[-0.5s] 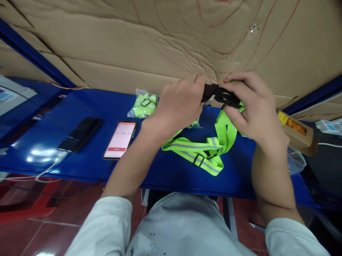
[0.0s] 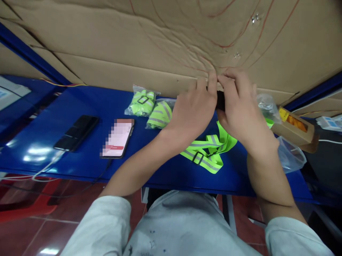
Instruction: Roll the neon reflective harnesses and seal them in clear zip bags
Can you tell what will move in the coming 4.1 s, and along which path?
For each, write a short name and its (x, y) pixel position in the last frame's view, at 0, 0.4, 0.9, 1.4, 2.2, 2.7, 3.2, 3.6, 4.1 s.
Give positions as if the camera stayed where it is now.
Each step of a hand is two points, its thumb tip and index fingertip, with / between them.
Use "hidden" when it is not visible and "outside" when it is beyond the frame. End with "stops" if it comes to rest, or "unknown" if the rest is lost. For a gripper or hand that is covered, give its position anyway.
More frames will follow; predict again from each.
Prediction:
neon reflective harness with black buckle: (211, 139) (211, 132) (207, 132) (215, 126) (212, 128) (211, 132) (218, 113) (220, 116) (235, 107)
left hand: (202, 100)/(212, 73) (219, 111)/(227, 90) (212, 107)/(214, 99) (213, 92)/(223, 79) (211, 100)/(223, 88) (236, 112)/(241, 90) unknown
right hand: (218, 107)/(212, 79) (226, 103)/(221, 69) (228, 104)/(210, 79) (234, 103)/(227, 108) (230, 105)/(226, 113) (219, 120)/(217, 128) (289, 107)/(220, 106) (250, 69)/(245, 70) (300, 44)/(262, 52)

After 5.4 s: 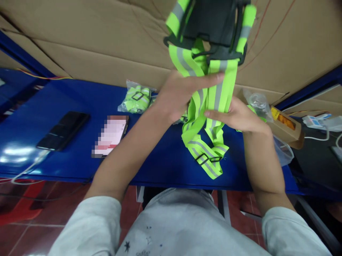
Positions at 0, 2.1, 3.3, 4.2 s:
neon reflective harness with black buckle: (208, 85) (232, 100) (218, 120) (222, 109)
left hand: (225, 77)/(226, 62) (240, 117)/(243, 105) (241, 130)/(238, 127) unknown
right hand: (206, 111)/(205, 91) (238, 110)/(287, 24) (233, 100)/(211, 99) (225, 94)/(227, 75)

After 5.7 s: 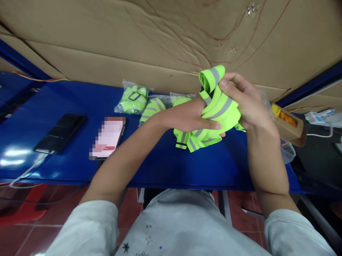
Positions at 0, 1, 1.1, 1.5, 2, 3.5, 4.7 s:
neon reflective harness with black buckle: (216, 110) (229, 104) (230, 106) (222, 114) (212, 100) (209, 100) (209, 88)
left hand: (227, 132)/(227, 127) (227, 137)/(224, 127) (225, 140)/(223, 129) (226, 143)/(224, 130) (227, 126)/(227, 116) (217, 129)/(216, 114) (223, 86)/(188, 23)
right hand: (221, 79)/(215, 85) (237, 85)/(232, 95) (237, 87)/(230, 93) (227, 77)/(216, 94) (204, 107)/(208, 72) (202, 105)/(205, 76) (225, 71)/(198, 85)

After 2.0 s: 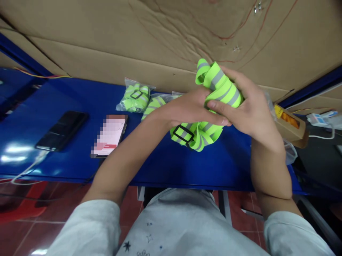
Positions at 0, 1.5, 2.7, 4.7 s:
neon reflective harness with black buckle: (216, 100) (213, 99) (214, 87) (192, 121)
clear zip bag: (290, 151) (290, 151) (290, 151) (271, 111)
left hand: (231, 126)/(231, 115) (221, 128)/(219, 114) (230, 85)/(195, 20) (195, 127)/(190, 115)
right hand: (208, 106)/(213, 70) (206, 104)/(210, 74) (231, 70)/(202, 84) (244, 141)/(244, 125)

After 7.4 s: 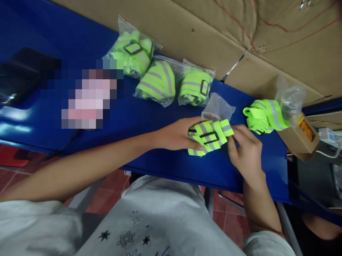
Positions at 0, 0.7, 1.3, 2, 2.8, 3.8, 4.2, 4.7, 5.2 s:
neon reflective harness with black buckle: (209, 137) (207, 126) (208, 111) (207, 120) (203, 94) (208, 144) (207, 147) (201, 143) (200, 149)
clear zip bag: (219, 110) (224, 92) (236, 77) (227, 70) (202, 85) (210, 137) (209, 142) (205, 137) (204, 140)
left hand: (206, 153)/(216, 124) (215, 137)/(203, 122) (211, 134)/(206, 104) (215, 123)/(204, 100) (215, 123)/(212, 112) (214, 128)/(207, 98) (213, 131)/(211, 120) (211, 115)/(213, 122) (212, 121)/(212, 128)
right hand: (229, 134)/(218, 128) (225, 139)/(217, 128) (217, 138)/(214, 131) (204, 141)/(205, 135) (218, 128)/(218, 120) (228, 125)/(226, 128) (226, 129)/(228, 124) (233, 123)/(233, 128) (228, 127)/(228, 131)

